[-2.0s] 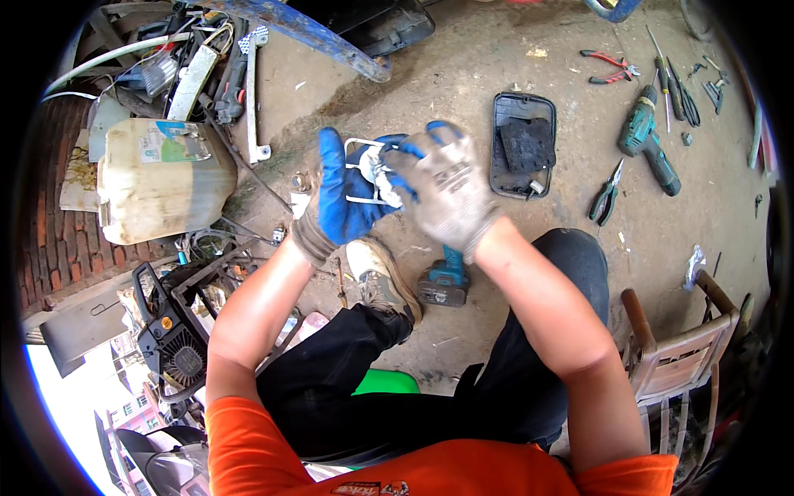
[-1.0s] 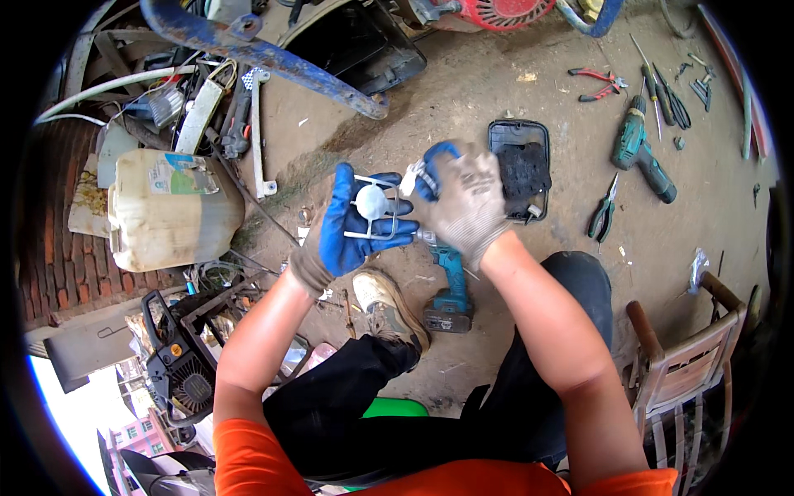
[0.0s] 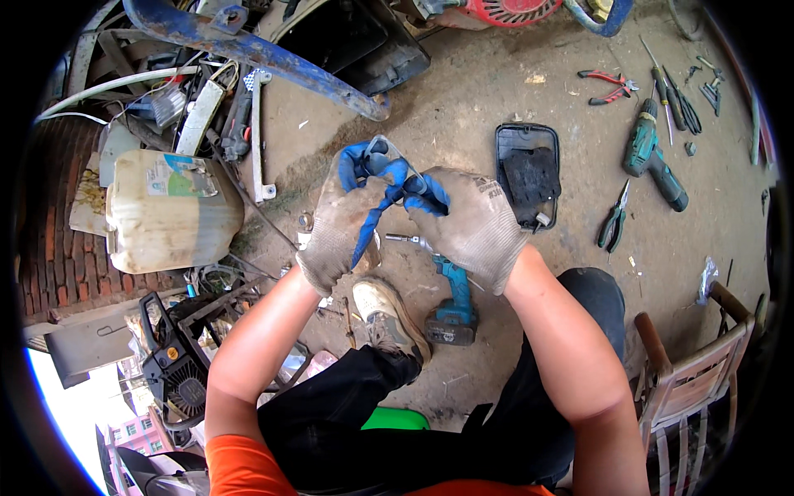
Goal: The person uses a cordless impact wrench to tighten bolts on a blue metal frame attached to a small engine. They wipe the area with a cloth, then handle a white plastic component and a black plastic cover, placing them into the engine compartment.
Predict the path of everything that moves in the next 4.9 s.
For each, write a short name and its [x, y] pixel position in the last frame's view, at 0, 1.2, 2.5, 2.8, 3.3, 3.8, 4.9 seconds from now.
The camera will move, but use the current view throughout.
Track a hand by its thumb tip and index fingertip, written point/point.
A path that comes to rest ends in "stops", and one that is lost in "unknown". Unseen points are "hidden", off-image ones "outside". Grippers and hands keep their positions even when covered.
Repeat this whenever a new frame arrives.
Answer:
white plastic grid frame with round centre: [378, 161] [333, 29] [337, 26] [337, 26] [337, 26] [337, 26] hidden
black foam filter pad: [532, 176] [532, 176] [532, 176] [532, 176] [527, 174] [524, 179] [357, 44]
left hand: [383, 169]/[381, 151] [285, 69]/[285, 52] [307, 56]/[291, 44] [299, 50]/[288, 52] [295, 60]/[288, 59] [298, 57]/[292, 54] [296, 61]/[290, 63]
right hand: [415, 206]/[424, 190] [383, 40]/[377, 38] [501, 101]/[496, 114] [545, 97]/[535, 106] [542, 183]/[560, 170] [534, 180]/[549, 164] [390, 45]/[412, 18]

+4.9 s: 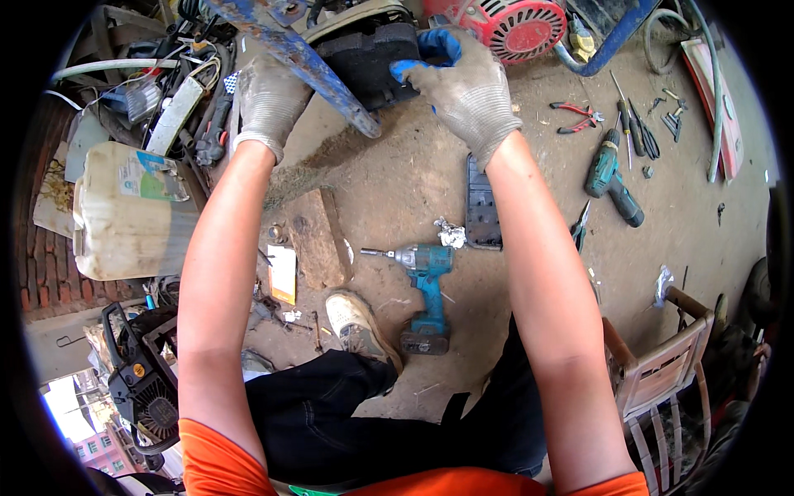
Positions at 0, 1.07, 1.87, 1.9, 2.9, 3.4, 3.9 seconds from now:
black plastic air filter cover: [483, 205] [483, 205] [483, 205] [483, 205] [483, 205] [483, 205] [512, 214]
left hand: [296, 68]/[289, 70] [308, 76]/[303, 72] [303, 62]/[301, 65] [305, 62]/[302, 64] [352, 154]/[341, 140] [356, 172]/[344, 157] [365, 210]/[350, 187]
right hand: [403, 69]/[423, 45] [389, 50]/[435, 45] [399, 40]/[433, 22] [397, 32]/[434, 15] [501, 242]/[508, 229] [522, 209]/[529, 204] [506, 206]/[511, 212]

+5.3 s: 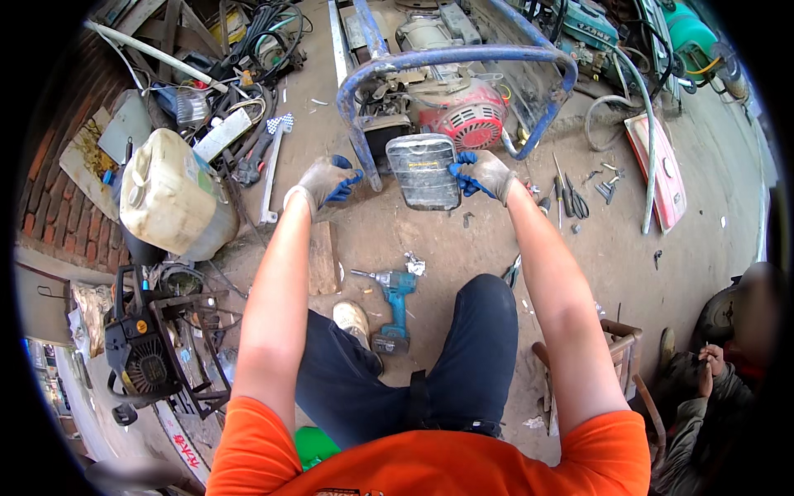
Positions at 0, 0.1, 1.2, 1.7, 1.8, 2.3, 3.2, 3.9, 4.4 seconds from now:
black plastic air filter cover: [424, 171] [424, 160] [397, 145] [393, 142] [393, 141] [397, 137] stops
small metal wing bolt: hidden hidden hidden [416, 156] [411, 155] [397, 143] [383, 145] [387, 141] [389, 139]
left hand: [363, 178]/[354, 172] [358, 174]/[350, 160] [360, 155]/[356, 152] [358, 150]/[359, 132] [358, 151]/[359, 133] [359, 151]/[358, 135] [358, 151]/[360, 140] stops
right hand: [451, 169]/[451, 173] [451, 161]/[450, 164] [423, 146]/[437, 142] [422, 165]/[418, 149] [415, 163]/[414, 146] [393, 157]/[407, 146] [390, 150]/[388, 153] [394, 157]/[385, 163] [393, 152]/[390, 159]

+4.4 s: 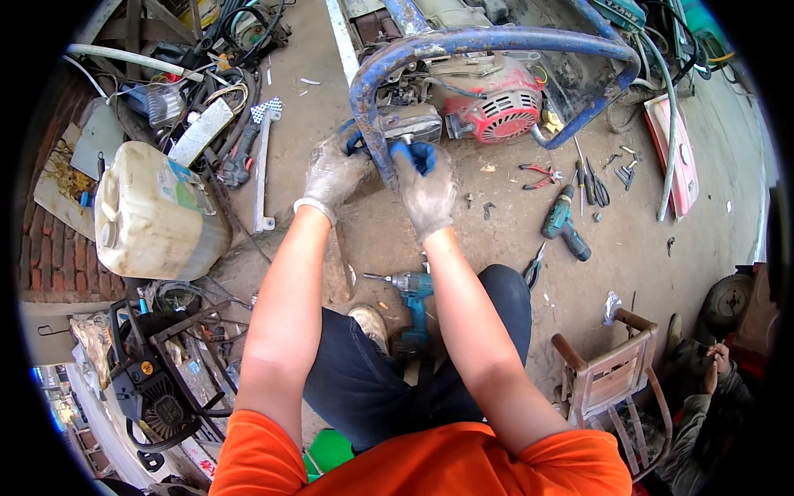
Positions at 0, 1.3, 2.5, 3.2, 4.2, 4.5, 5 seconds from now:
black plastic air filter cover: [408, 126] [393, 131] [396, 127] [394, 129] [397, 130] [397, 126] [396, 138]
right hand: [407, 149]/[402, 157] [410, 142]/[395, 152] [396, 145]/[406, 145] [403, 143]/[399, 151] [404, 139]/[393, 144] [387, 146]/[404, 141] [413, 164]/[398, 177]

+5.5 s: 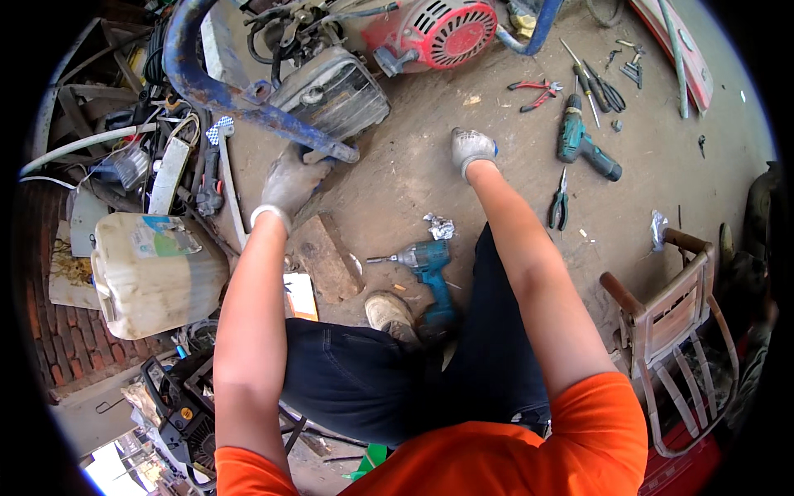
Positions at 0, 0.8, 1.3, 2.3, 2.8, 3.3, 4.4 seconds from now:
black plastic air filter cover: [333, 99] [335, 98] [336, 97] [341, 95] [344, 95] [353, 91] [367, 91]
small metal wing bolt: [431, 140] [397, 140] [377, 129] [368, 136] stops
left hand: [320, 161]/[304, 145] [334, 141]/[322, 122] [322, 142]/[319, 130] [332, 142]/[323, 129] [327, 136]/[324, 125] [333, 136]/[328, 125] [340, 132]/[335, 123]
right hand: [458, 142]/[460, 137] [411, 143]/[407, 129] [382, 134]/[388, 126] [382, 137]/[376, 138] [376, 134]/[377, 138] [383, 130]/[376, 140] [390, 133]/[376, 142]

